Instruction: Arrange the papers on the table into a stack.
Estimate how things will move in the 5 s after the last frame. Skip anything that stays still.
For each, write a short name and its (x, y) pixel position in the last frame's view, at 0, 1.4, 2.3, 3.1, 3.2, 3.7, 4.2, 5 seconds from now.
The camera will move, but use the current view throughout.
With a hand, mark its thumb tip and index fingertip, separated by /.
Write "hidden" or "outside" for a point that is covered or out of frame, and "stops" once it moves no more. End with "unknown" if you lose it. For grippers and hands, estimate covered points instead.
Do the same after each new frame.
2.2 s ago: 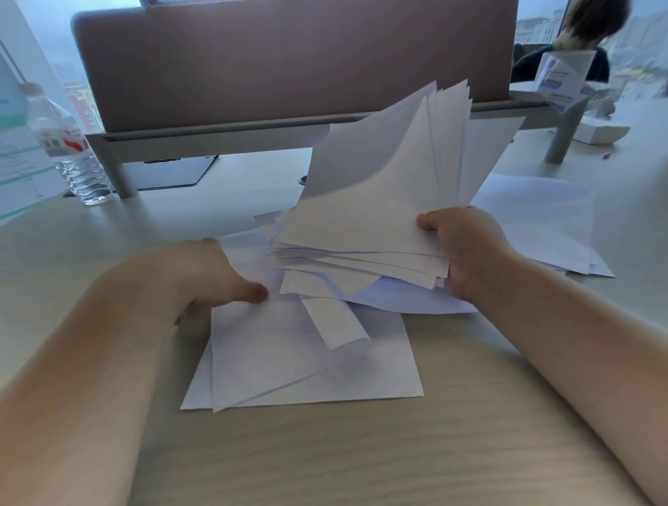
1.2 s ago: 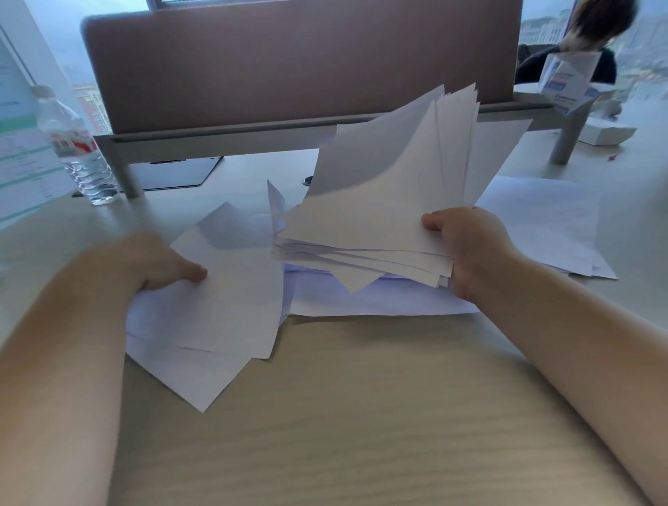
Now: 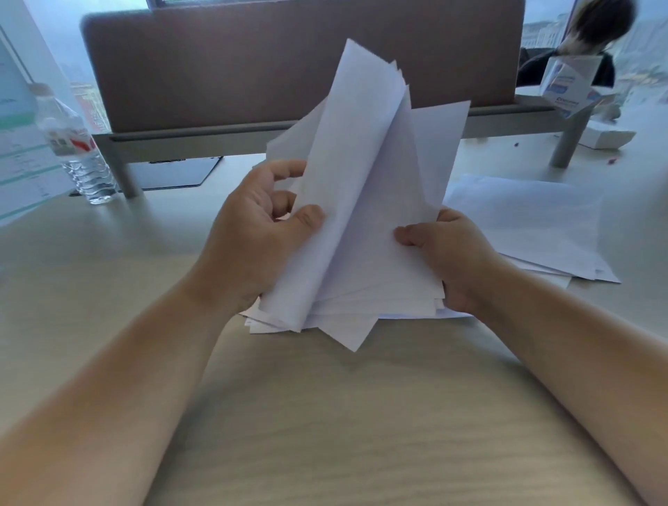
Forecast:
thick stack of white papers: (371, 224) (330, 239) (260, 187) (296, 238) (297, 240) (301, 245) (325, 267) (336, 281)
white paper sheet: hidden hidden hidden (513, 233) (513, 232) (504, 214) (491, 196) (349, 248)
left hand: (318, 209)/(307, 174) (269, 223)/(275, 232) (230, 212)/(245, 225) (251, 231)/(254, 230) (253, 233)/(256, 233) (253, 227)/(259, 230) (272, 239)/(280, 246) (286, 255)/(290, 252)
right hand: (396, 237)/(391, 220) (419, 201)/(390, 210) (439, 209)/(434, 191) (444, 243)/(478, 246) (443, 239)/(475, 245) (490, 211)/(489, 229) (488, 176)/(508, 198) (345, 265)/(333, 261)

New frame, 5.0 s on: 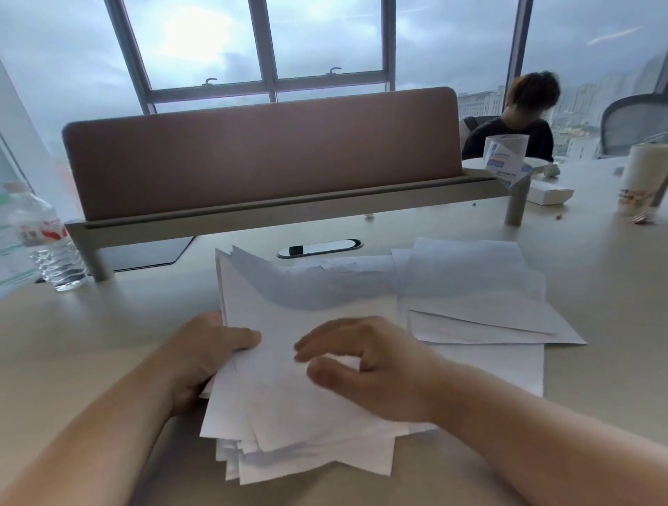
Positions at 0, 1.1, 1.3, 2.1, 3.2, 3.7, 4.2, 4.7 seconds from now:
thick stack of white papers: (308, 365) (311, 357) (312, 357) (302, 363) (300, 353) (301, 356) (302, 353) (305, 362)
white paper sheet: (475, 287) (465, 281) (457, 282) (303, 333) (297, 328) (297, 333) (298, 331) hidden
white paper sheet: hidden hidden hidden (461, 290) (461, 290) (459, 290) (467, 285) (324, 306)
left hand: (254, 342)/(259, 337) (239, 332)/(249, 328) (240, 333)/(249, 330) (241, 295)/(262, 317) (241, 326)/(245, 324) (241, 327)/(246, 326) (239, 328)/(246, 326) (244, 332)/(250, 330)
right hand: (309, 359)/(299, 352) (444, 294)/(448, 307) (438, 282)/(440, 293) (321, 381)/(310, 376) (412, 324)/(409, 296) (400, 334)/(394, 330) (418, 292)/(424, 290) (357, 338)/(314, 306)

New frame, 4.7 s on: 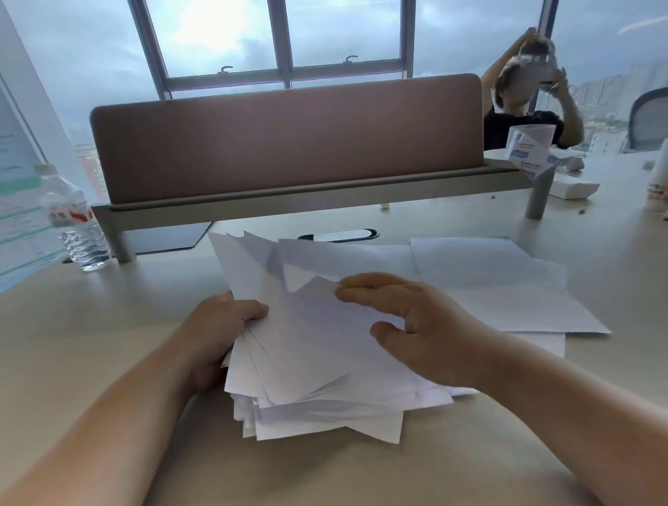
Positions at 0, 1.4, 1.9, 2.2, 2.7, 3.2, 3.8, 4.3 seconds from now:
thick stack of white papers: (324, 344) (324, 339) (325, 340) (325, 340) (322, 347) (323, 343) (292, 318) (298, 322)
white paper sheet: (350, 287) (323, 316) (326, 317) (325, 318) hidden hidden hidden hidden
white paper sheet: (496, 287) (487, 282) (466, 263) (437, 270) (334, 280) (323, 306) (287, 286) (294, 292)
white paper sheet: hidden hidden hidden hidden (491, 303) (491, 303) (491, 303) (479, 289)
left hand: (265, 314)/(271, 312) (265, 316)/(269, 310) (265, 317)/(270, 312) (267, 317)/(272, 311) (267, 316)/(274, 308) (276, 309)/(282, 308) (240, 297)/(243, 291) (243, 299)/(242, 295)
right hand: (378, 322)/(336, 289) (442, 306)/(448, 309) (451, 254)/(463, 273) (442, 252)/(449, 280) (345, 312)/(324, 300) (325, 372)/(301, 342) (420, 337)/(433, 315) (429, 326)/(427, 304)

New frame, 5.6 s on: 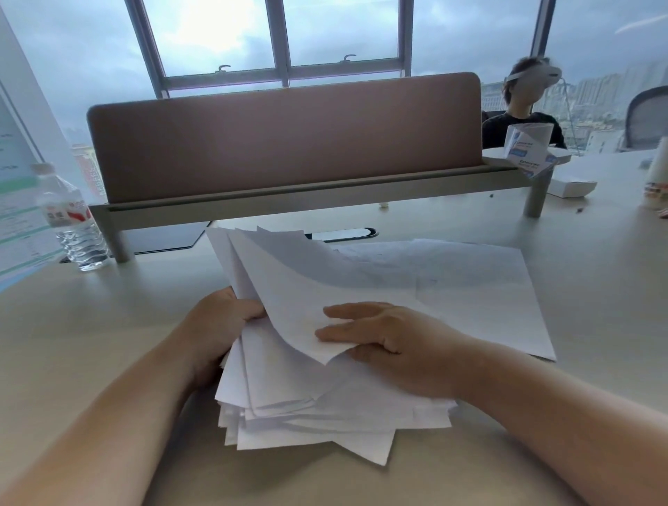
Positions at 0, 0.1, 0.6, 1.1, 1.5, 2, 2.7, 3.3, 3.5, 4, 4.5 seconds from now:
thick stack of white papers: (318, 349) (319, 350) (318, 345) (283, 312) (288, 315) (287, 316) (290, 317) (311, 346) (313, 348) (306, 328) (262, 300)
white paper sheet: (329, 297) (330, 303) (327, 314) (284, 280) (288, 286) (289, 287) (291, 289) hidden hidden hidden hidden
white paper sheet: (480, 295) (480, 295) (480, 295) (480, 295) (465, 283) (468, 284) (469, 276) (323, 286) (325, 301) (307, 297) (259, 272)
left hand: (275, 312)/(277, 311) (267, 294)/(274, 304) (269, 318)/(274, 305) (229, 294)/(228, 282) (235, 294)/(234, 285) (237, 295)/(234, 289) (239, 296)/(237, 290) (258, 301)/(266, 298) (248, 285)/(264, 302) (256, 308)/(257, 296) (212, 289)/(206, 284)
right hand: (350, 343)/(316, 329) (345, 357)/(315, 340) (348, 370)/(320, 336) (420, 333)/(422, 300) (424, 319)/(418, 303) (421, 323)/(407, 295) (445, 274)/(446, 290) (362, 312)/(353, 318) (352, 332)/(346, 339) (379, 303)/(363, 297) (412, 342)/(416, 288)

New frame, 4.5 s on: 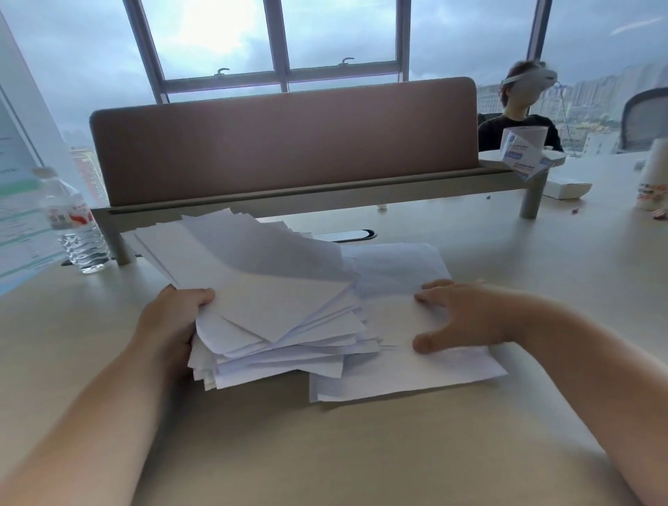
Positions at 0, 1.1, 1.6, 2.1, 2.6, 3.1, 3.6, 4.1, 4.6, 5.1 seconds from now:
thick stack of white papers: (263, 300) (275, 308) (276, 309) (276, 310) (276, 310) (276, 310) (283, 315) (305, 351) (308, 345) (278, 307)
white paper sheet: (261, 273) (271, 281) (273, 283) (272, 284) (272, 285) (273, 285) (280, 289) hidden hidden hidden
white paper sheet: (402, 292) (407, 283) (409, 282) (407, 281) (407, 282) (412, 269) (430, 236) (304, 289) (313, 319) (275, 285)
left hand: (214, 291)/(208, 285) (224, 293)/(217, 296) (224, 293)/(218, 295) (225, 292)/(221, 293) (226, 292)/(221, 289) (225, 291)/(220, 292) (230, 294)/(227, 296) (250, 302)/(257, 298) (259, 309)/(260, 307) (215, 296)/(212, 296)
right hand: (410, 341)/(414, 289) (412, 328)/(399, 313) (408, 333)/(399, 324) (419, 328)/(407, 341) (427, 329)/(408, 338) (426, 300)/(421, 300) (462, 251)/(465, 205) (358, 325)/(336, 322) (352, 371)/(322, 341) (412, 348)/(393, 304)

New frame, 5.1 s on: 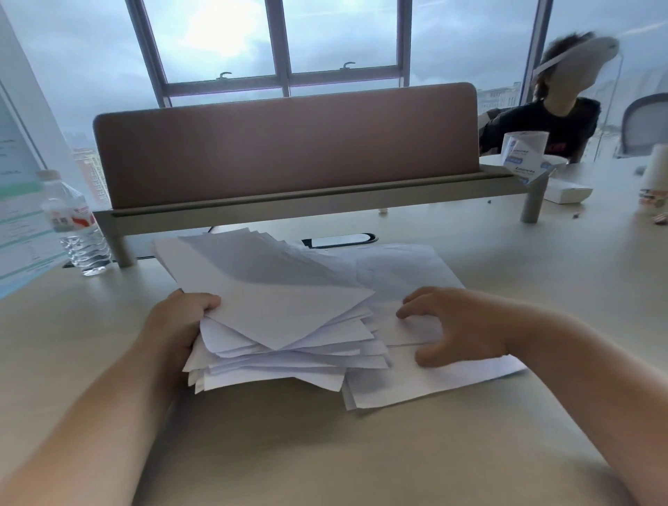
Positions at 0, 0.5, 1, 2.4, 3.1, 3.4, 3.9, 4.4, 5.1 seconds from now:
thick stack of white papers: (279, 311) (284, 318) (286, 319) (286, 321) (286, 322) (286, 322) (286, 323) (290, 327) (303, 343)
white paper sheet: (277, 289) (282, 295) (284, 297) (285, 299) (286, 300) (286, 301) (286, 301) (290, 305) hidden
white paper sheet: (412, 290) (412, 290) (412, 290) (412, 290) (408, 286) (407, 286) (415, 278) (405, 221) (308, 322)
left hand: (216, 300)/(213, 300) (223, 299)/(221, 296) (224, 296)/(223, 294) (226, 303)/(225, 301) (227, 304)/(228, 301) (229, 304)/(230, 300) (230, 305)/(229, 300) (233, 308)/(235, 297) (253, 316)/(255, 311)
right hand: (413, 353)/(394, 308) (414, 338)/(390, 312) (415, 335)/(396, 336) (421, 325)/(402, 332) (432, 336)/(398, 342) (430, 333)/(397, 335) (409, 337)/(408, 311) (424, 259)/(414, 236) (364, 368)/(342, 379)

